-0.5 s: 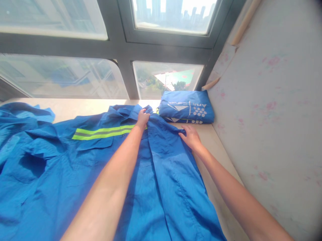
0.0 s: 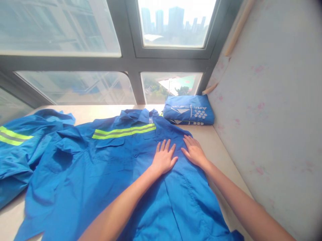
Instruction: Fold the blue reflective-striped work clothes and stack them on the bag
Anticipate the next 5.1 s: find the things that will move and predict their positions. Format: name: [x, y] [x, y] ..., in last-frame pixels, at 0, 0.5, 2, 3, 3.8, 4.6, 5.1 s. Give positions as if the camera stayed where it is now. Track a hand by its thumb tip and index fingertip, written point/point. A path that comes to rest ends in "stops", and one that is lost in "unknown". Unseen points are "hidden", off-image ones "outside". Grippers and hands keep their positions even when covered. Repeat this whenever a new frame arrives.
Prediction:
blue button-up work shirt with reflective stripes: [132, 173] [134, 179] [136, 186] [134, 187] [138, 189] [137, 194] [141, 189]
left hand: [178, 158]/[176, 145] outside/[216, 227] [44, 196]/[43, 192] [79, 234]/[99, 208] outside outside outside
right hand: [182, 148]/[182, 139] [174, 144]/[172, 137] [176, 147]/[174, 140] stops

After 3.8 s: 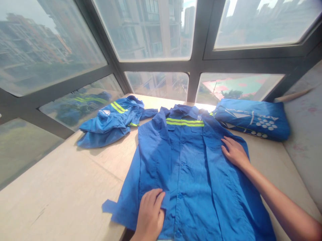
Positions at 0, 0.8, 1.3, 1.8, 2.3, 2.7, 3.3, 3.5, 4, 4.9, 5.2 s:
blue button-up work shirt with reflective stripes: [184, 164] [185, 165] [183, 166] [184, 166] [182, 166] [182, 164] [179, 157] [178, 156] [179, 155] [180, 158] [179, 158]
left hand: [155, 207]/[165, 195] [147, 229]/[155, 226] [136, 180]/[135, 174] [135, 170]/[133, 173] [132, 188]/[130, 185] [145, 154]/[148, 149] [166, 123]/[166, 118] [166, 121]/[166, 117] [167, 120]/[167, 115] [171, 135]/[171, 129] [168, 114]/[168, 116]
right hand: [223, 147]/[221, 140] [223, 147]/[221, 140] [223, 147]/[221, 140] [223, 147]/[221, 140] [222, 146]/[221, 140] [219, 142]/[218, 139] [198, 123]/[195, 118] [199, 120]/[197, 114] [199, 120]/[198, 115] [207, 142]/[204, 137] [198, 120]/[199, 124]

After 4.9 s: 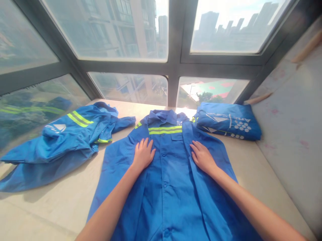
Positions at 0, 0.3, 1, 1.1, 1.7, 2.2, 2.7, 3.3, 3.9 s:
blue button-up work shirt with reflective stripes: [166, 177] [166, 177] [164, 171] [165, 172] [166, 172] [165, 172] [165, 172] [165, 171] [168, 198]
left hand: [154, 149]/[153, 142] [148, 124]/[148, 126] [149, 115]/[151, 111] [149, 115]/[151, 113] [153, 108]/[151, 109] [153, 119]/[149, 117] [151, 119]/[149, 114] [156, 127]/[158, 125] [148, 199]/[147, 182]
right hand: [194, 153]/[190, 147] [182, 129]/[183, 132] [174, 111]/[171, 109] [175, 110]/[174, 110] [174, 111]/[174, 110] [174, 117]/[176, 117] [173, 119]/[175, 116] [173, 125]/[171, 120] [204, 191]/[198, 175]

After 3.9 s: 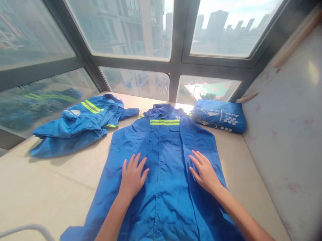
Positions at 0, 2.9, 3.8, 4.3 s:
blue button-up work shirt with reflective stripes: [162, 171] [155, 164] [149, 167] [150, 162]
left hand: [146, 169]/[146, 159] [184, 213]/[181, 195] [162, 212]/[159, 195] [168, 193]/[173, 177]
right hand: [191, 167]/[188, 156] [182, 121]/[182, 120] [166, 129]/[165, 129] [168, 130]/[163, 129]

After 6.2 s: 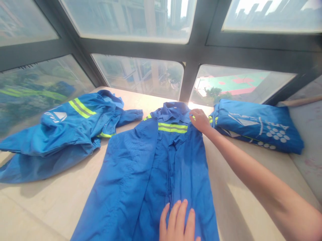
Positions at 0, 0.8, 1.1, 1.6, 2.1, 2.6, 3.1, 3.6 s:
blue button-up work shirt with reflective stripes: [161, 181] [155, 196] [156, 200] [162, 202] [162, 202] [184, 194] [184, 200] [188, 200]
left hand: [193, 218]/[192, 204] [176, 204]/[180, 181] outside/[189, 218] outside/[205, 234] outside/[179, 238] outside outside outside
right hand: [190, 116]/[188, 116] [176, 147]/[171, 140] [182, 162]/[175, 151] [185, 159]/[182, 150] [199, 155]/[194, 146] [194, 154]/[188, 145] [150, 176]/[142, 168] outside

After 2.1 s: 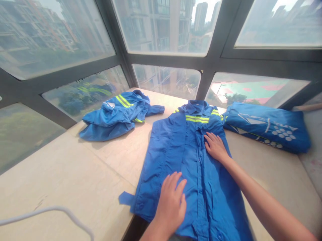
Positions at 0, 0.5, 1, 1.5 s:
left hand: [178, 195]/[185, 182] [133, 202]/[134, 198] [128, 202]/[131, 198] [131, 209]/[136, 199]
right hand: [206, 142]/[204, 136] [203, 140]/[198, 134] [168, 147]/[163, 142] [148, 212]/[144, 209]

